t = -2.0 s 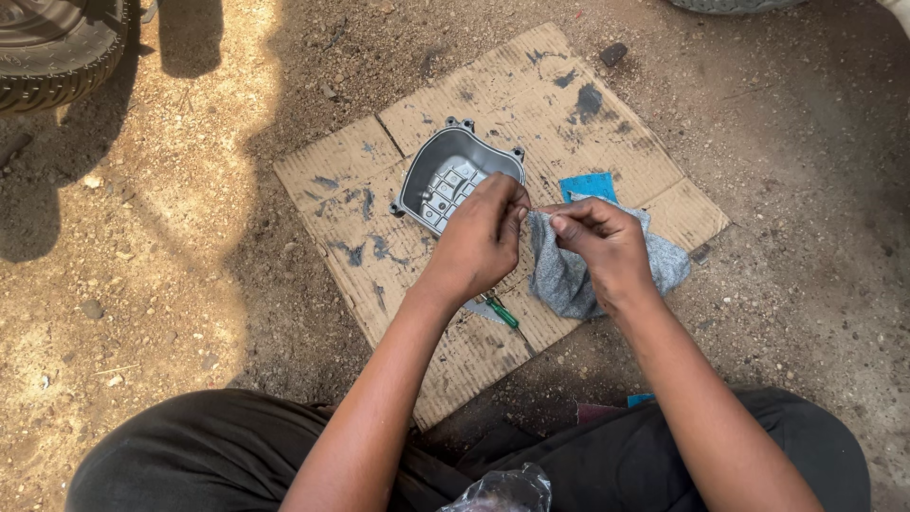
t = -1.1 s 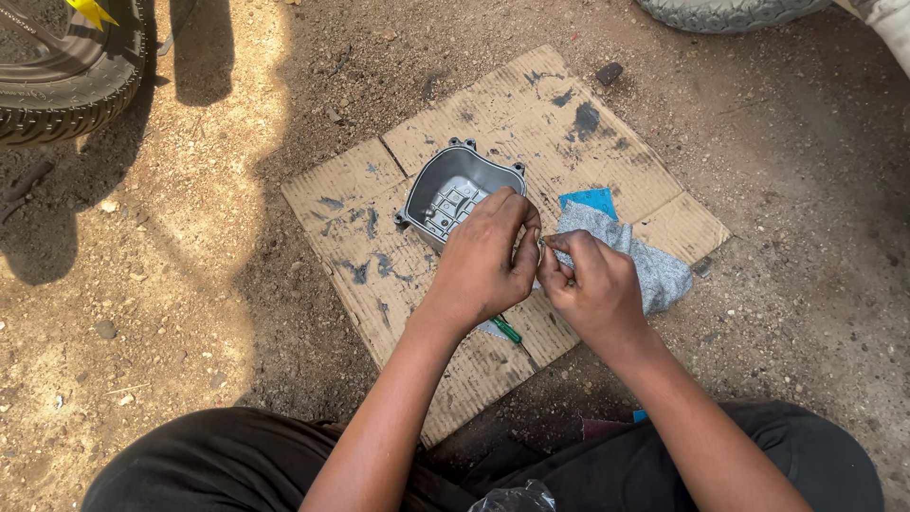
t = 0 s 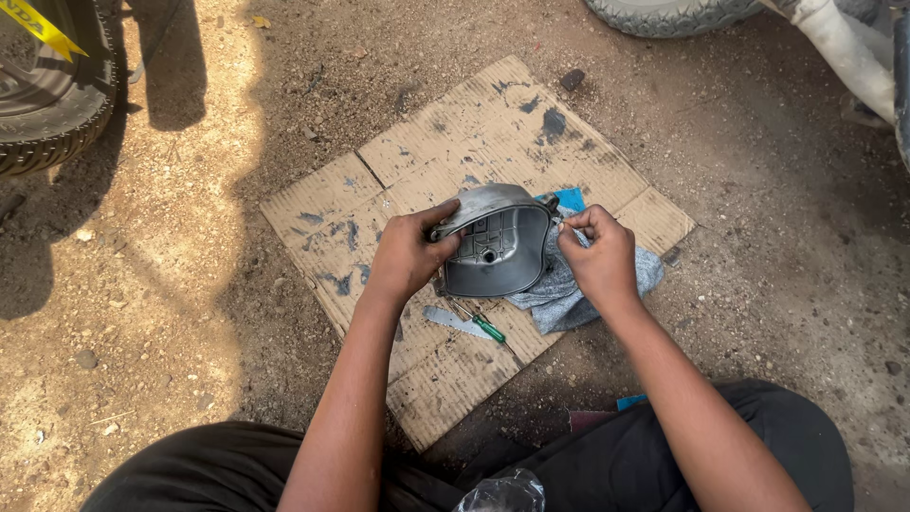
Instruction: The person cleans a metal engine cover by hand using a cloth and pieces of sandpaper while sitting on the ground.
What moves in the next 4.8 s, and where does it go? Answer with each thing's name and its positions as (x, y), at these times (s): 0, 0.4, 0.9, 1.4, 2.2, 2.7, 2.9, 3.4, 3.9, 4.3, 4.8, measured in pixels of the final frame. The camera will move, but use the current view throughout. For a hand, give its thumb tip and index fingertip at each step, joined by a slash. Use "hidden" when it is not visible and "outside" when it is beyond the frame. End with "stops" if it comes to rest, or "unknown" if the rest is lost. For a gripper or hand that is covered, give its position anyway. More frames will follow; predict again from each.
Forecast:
metal engine cover: (492, 242) (499, 244) (501, 246) (502, 248) (502, 248) (503, 247) (502, 248) (502, 250) (498, 249) (500, 248) (510, 251)
left hand: (455, 238)/(451, 203) (467, 244)/(463, 209) (471, 249)/(466, 210) (470, 256)/(470, 214) (473, 259)/(471, 215) (472, 256)/(469, 216) (471, 258)/(471, 215) (467, 265)/(477, 217) (461, 259)/(471, 214) (463, 260)/(470, 213) (484, 270)/(482, 217)
right hand: (563, 228)/(571, 230) (566, 227)/(574, 232) (566, 230)/(576, 240) (565, 229)/(581, 238) (570, 223)/(584, 224) (565, 231)/(572, 225) (566, 227)/(575, 221) (567, 237)/(563, 213) (565, 229)/(574, 225) (560, 233)/(567, 220) (572, 221)/(577, 225)

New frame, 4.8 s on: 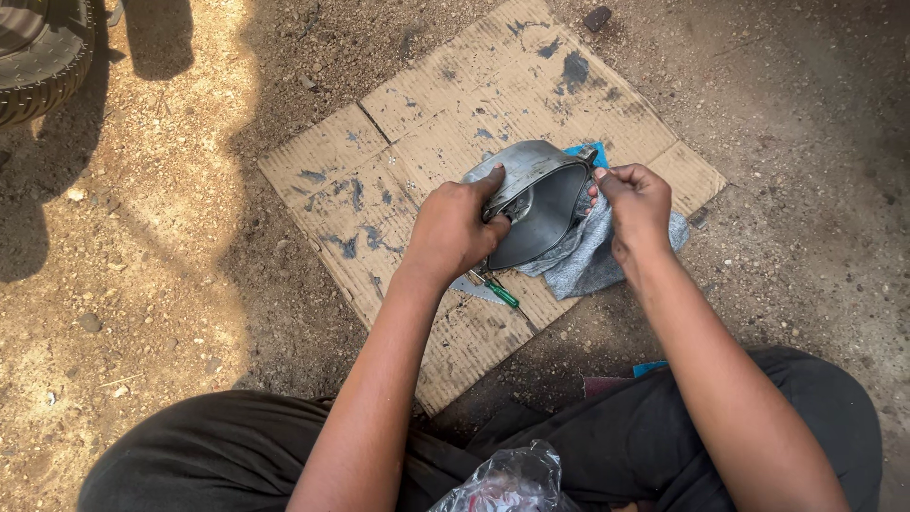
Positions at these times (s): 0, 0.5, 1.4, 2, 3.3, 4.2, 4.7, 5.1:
metal engine cover: (530, 205) (518, 206) (506, 192) (505, 187) (523, 195) (503, 224) (526, 208) (524, 204)
grey cloth rag: (590, 249) (590, 248) (623, 223) (615, 219) (609, 218) outside (375, 248) (379, 241)
left hand: (500, 226)/(498, 167) (474, 218)/(483, 168) (505, 221)/(500, 217) (481, 191)/(470, 203) (520, 226)/(517, 222) (159, 118)/(169, 93) (522, 227)/(525, 212) (533, 223)/(534, 212)
right hand: (595, 171)/(601, 176) (577, 177)/(577, 158) (514, 222)/(538, 205) (511, 221)/(516, 194) (555, 285)/(565, 282) (552, 211)/(500, 190) (580, 200)/(546, 161) (571, 199)/(541, 166)

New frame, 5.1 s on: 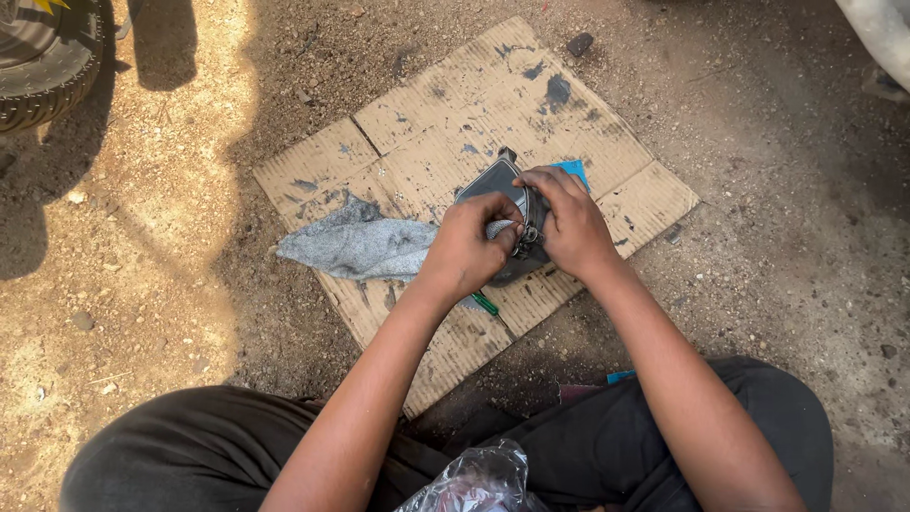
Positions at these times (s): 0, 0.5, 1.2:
left hand: (514, 231)/(514, 220) (521, 239)/(517, 228) (532, 245)/(539, 237)

